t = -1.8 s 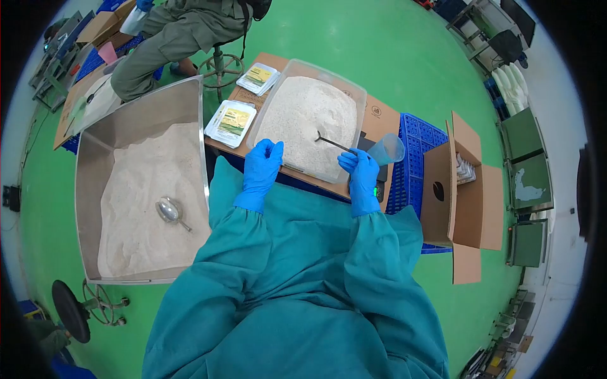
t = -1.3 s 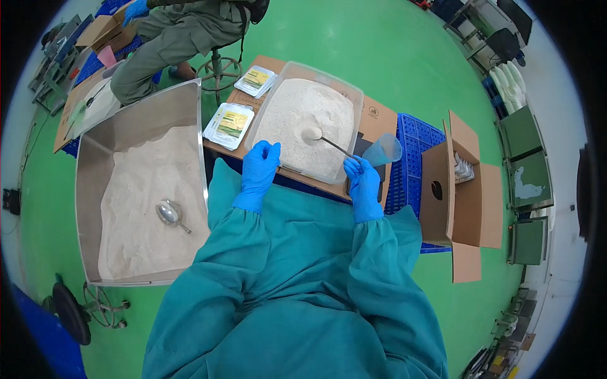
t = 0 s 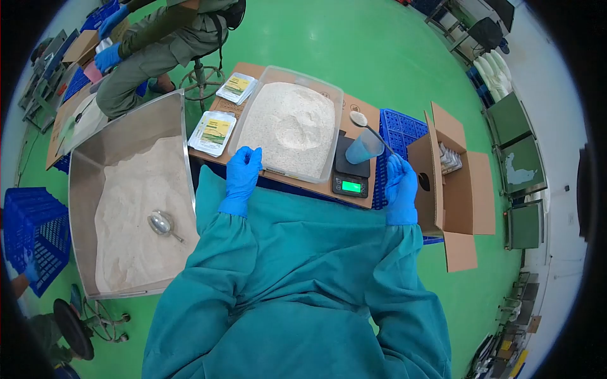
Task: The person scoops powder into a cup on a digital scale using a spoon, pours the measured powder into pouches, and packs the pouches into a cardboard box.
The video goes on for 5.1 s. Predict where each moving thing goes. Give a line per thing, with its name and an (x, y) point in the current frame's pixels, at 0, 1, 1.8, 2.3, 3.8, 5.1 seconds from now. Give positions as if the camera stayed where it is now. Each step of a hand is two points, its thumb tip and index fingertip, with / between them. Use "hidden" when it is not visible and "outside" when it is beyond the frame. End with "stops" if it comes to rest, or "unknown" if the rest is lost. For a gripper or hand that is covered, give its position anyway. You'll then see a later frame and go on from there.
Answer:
long black spoon: (377, 135) (391, 153) (323, 140) (329, 141) (383, 160) (312, 162)
right hand: (404, 161)/(396, 154) (403, 176)/(401, 166) (346, 146)/(337, 144) (357, 153)/(348, 150) (394, 181)/(395, 171) (390, 164)/(383, 162)

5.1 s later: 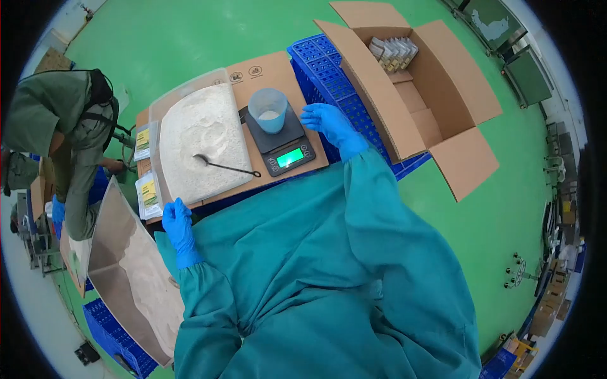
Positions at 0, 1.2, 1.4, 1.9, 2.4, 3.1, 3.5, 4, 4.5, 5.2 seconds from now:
long black spoon: (227, 167) (227, 167) (227, 167) (223, 177) (215, 159) (217, 148) (245, 109) (293, 109) (303, 106) (298, 109)
silver pouch with yellow-green label: (149, 195) (149, 195) (149, 195) (149, 195) (149, 195) (148, 196) (124, 210) (162, 266) (165, 255) (164, 245)
left hand: (178, 199)/(182, 209) (182, 200)/(185, 209) (179, 199)/(183, 211) (171, 203)/(177, 213) (132, 222)/(126, 218) (152, 215)/(152, 213) (130, 221)/(129, 222) (178, 280)/(160, 256) (173, 265)/(168, 258) (144, 258)/(153, 215)
right hand: (312, 108)/(304, 110) (310, 71)/(306, 66) (287, 100)/(290, 106) (233, 201)/(242, 179) (227, 159)/(224, 157) (238, 137)/(233, 141) (285, 115)/(274, 113) (327, 112)/(318, 107) (342, 107)/(330, 106) (338, 109)/(326, 106)

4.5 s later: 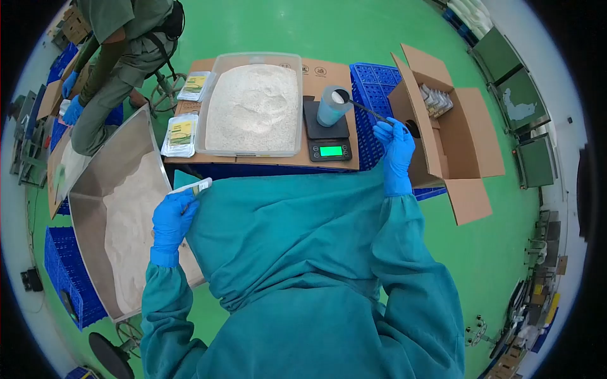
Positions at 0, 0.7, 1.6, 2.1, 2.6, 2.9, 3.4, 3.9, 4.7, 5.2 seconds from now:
long black spoon: (369, 111) (367, 111) (308, 118) (278, 139) stops
silver pouch with yellow-green label: (190, 189) (207, 173) (208, 160) (260, 174) (277, 192) (277, 195) (280, 192) (281, 197) (282, 196) (286, 193)
left hand: (196, 202)/(195, 193) (192, 171)/(210, 140) (231, 167)/(199, 142) (272, 186)/(246, 147) (283, 203)/(270, 161) (284, 211)/(272, 163) (289, 208)/(270, 161) (287, 209)/(277, 168) (288, 210)/(276, 167) (289, 211)/(282, 167)
right hand: (400, 122)/(390, 119) (399, 122)/(389, 118) (339, 126)/(330, 124) (297, 165)/(308, 151) (291, 184)/(283, 188) (291, 187)/(283, 191) (287, 193)/(283, 191) (282, 196)/(287, 200) (289, 194)/(289, 181) (293, 191)/(299, 182)

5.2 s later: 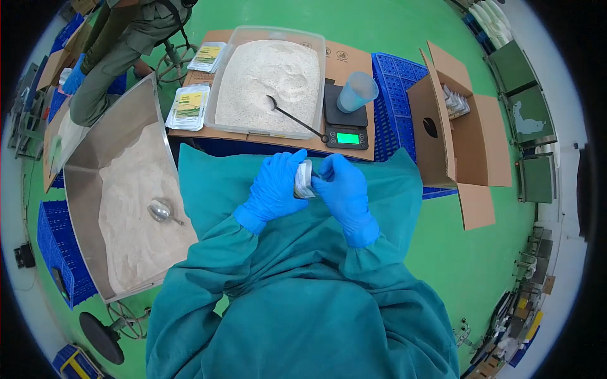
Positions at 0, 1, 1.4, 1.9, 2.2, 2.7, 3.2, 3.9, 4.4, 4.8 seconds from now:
long black spoon: (297, 120) (297, 120) (293, 108) (293, 106) (360, 89) (376, 91) (389, 94) (400, 97) stops
silver pouch with yellow-green label: (304, 179) (289, 161) (260, 154) (252, 145) (252, 146) (256, 143) stops
left hand: (306, 198)/(304, 151) (295, 174)/(280, 138) (281, 159)/(250, 122) (276, 154)/(241, 115) (278, 154)/(243, 116) (282, 151)/(250, 114) stops
right hand: (313, 178)/(320, 168) (318, 157)/(325, 141) (314, 116)/(315, 108) (298, 120)/(295, 111) (388, 95)/(380, 90) (385, 89)/(382, 87) (408, 92)/(400, 92) (424, 102)/(416, 99) stops

